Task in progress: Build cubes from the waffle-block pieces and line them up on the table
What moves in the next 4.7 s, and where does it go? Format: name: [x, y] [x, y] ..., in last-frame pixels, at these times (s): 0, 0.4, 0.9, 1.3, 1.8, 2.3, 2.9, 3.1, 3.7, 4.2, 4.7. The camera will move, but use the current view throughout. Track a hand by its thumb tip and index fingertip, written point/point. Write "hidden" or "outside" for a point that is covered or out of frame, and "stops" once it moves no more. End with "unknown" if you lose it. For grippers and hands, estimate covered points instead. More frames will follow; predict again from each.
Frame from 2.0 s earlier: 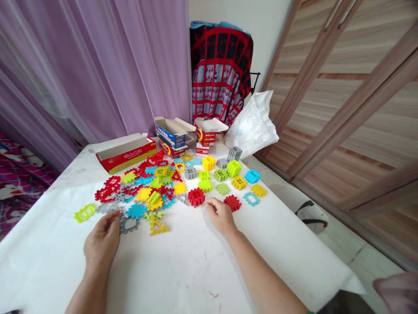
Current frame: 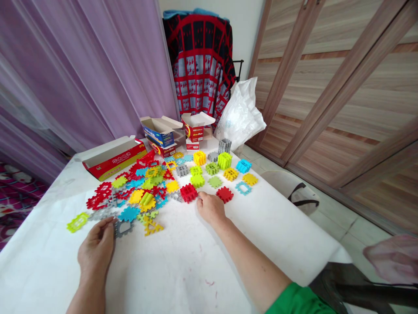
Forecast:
left hand: [110, 224]/[112, 219] [111, 224]/[112, 219] [111, 224]/[113, 220] [111, 225]/[113, 220] [111, 224]/[113, 220] [112, 224]/[114, 219] [112, 224]/[113, 219] [112, 224]/[114, 219] [111, 225]/[114, 220] [109, 225]/[114, 219] [109, 242]/[114, 233]
right hand: [201, 199]/[200, 200] [201, 200]/[199, 199] [201, 200]/[200, 198] [195, 211]/[192, 209] [179, 214]/[181, 200] [179, 215]/[182, 202] [179, 215]/[183, 202] [180, 215]/[183, 202] [180, 216]/[182, 204] [176, 219]/[171, 210] [180, 232]/[175, 230]

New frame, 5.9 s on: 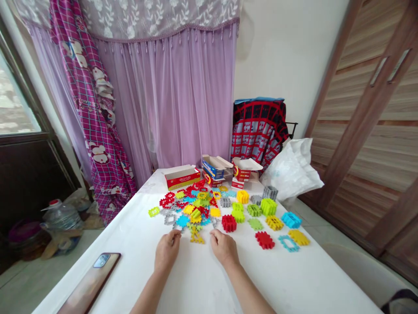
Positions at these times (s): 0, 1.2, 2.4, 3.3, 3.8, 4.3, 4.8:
solid blue waffle piece: [183, 222] [183, 222] [183, 222] [178, 213] [191, 217] stops
yellow triangular waffle piece: [197, 238] [197, 238] [184, 226] [178, 229] [178, 229] hidden hidden
lime green triangular waffle piece: [194, 229] [194, 229] [187, 221] [186, 222] stops
left hand: [176, 235]/[180, 234] [189, 234]/[188, 230] [178, 228]/[178, 227] [174, 210]/[172, 211] [178, 219]/[178, 219] [189, 222]/[186, 213] [189, 226]/[185, 215]
right hand: [215, 236]/[210, 235] [212, 235]/[206, 235] [200, 232]/[197, 227] [201, 231]/[197, 231] [202, 231]/[198, 231] [201, 230]/[197, 231] [203, 225]/[203, 217]

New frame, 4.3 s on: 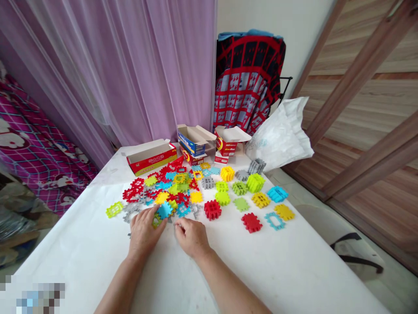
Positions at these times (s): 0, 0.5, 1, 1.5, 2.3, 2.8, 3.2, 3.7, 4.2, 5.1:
solid blue waffle piece: [165, 210] [165, 215] [173, 222] [173, 225] [173, 230] [171, 232] [170, 234] [170, 238] [190, 216] hidden
left hand: [163, 217]/[159, 206] [163, 224]/[157, 211] [169, 230]/[165, 215] [164, 228]/[165, 223] [167, 227]/[166, 222] [164, 227]/[166, 229] [164, 228]/[165, 231] [166, 231]/[166, 234] [159, 226]/[164, 228] [159, 224]/[164, 231]
right hand: [179, 226]/[174, 227] [181, 220]/[180, 209] [180, 221]/[177, 219] [180, 225]/[177, 223] [181, 225]/[177, 220] [180, 226]/[176, 224] [171, 242]/[169, 227] [170, 250]/[166, 236] [191, 225]/[190, 203] [215, 172]/[216, 164]

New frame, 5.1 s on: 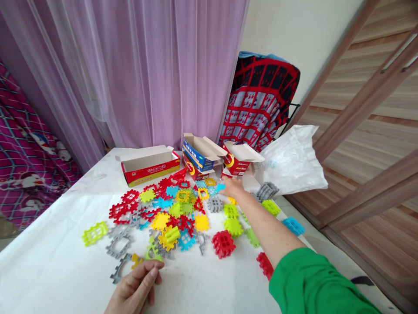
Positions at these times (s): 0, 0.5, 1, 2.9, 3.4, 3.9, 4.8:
light blue window waffle piece: [212, 191] [212, 191] [212, 191] hidden hidden hidden [201, 182]
right hand: [222, 192]/[222, 181] [220, 194]/[219, 184] [221, 196]/[217, 184] [211, 191]/[207, 188] [211, 193]/[207, 190] [209, 194]/[207, 191] [203, 182]/[200, 180]

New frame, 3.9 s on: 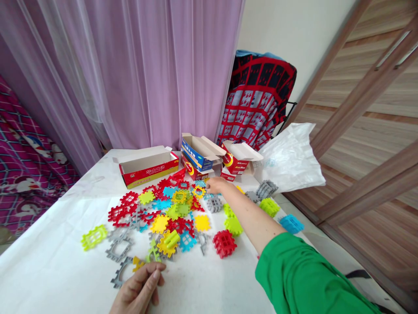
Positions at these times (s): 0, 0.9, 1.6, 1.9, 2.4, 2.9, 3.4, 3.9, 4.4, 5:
light blue window waffle piece: hidden [200, 182] [160, 279] [162, 279] [162, 281] stops
right hand: [209, 194]/[207, 190] [203, 182]/[199, 180] [189, 251]/[169, 245] [216, 199]/[204, 201] [212, 206]/[203, 210] [216, 197]/[204, 199] [213, 208]/[205, 212] [214, 206]/[204, 209] [220, 214]/[203, 198] [218, 212]/[202, 198]

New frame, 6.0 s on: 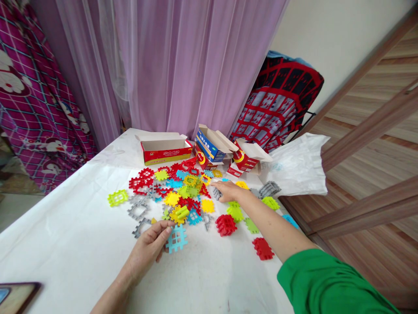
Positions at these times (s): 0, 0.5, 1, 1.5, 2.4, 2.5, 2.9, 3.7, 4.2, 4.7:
light blue window waffle piece: [176, 239] [178, 238] [185, 244] [215, 252] [215, 263] [218, 263] [216, 261] [216, 259] [219, 254] [293, 244]
left hand: [175, 227]/[175, 228] [174, 229]/[173, 226] [182, 239]/[181, 229] [215, 255]/[208, 247] [220, 258]/[208, 255] [222, 260]/[209, 259] [220, 260]/[207, 264] [217, 260]/[210, 264] [217, 259]/[210, 259] [219, 260]/[211, 256]
right hand: [222, 199]/[209, 186] [229, 187]/[220, 177] [196, 255]/[191, 225] [221, 245]/[214, 230] [210, 278]/[212, 249] [211, 275]/[213, 248] [213, 276]/[213, 249] [216, 272]/[216, 244] [218, 269]/[220, 239] [294, 255]/[286, 231]

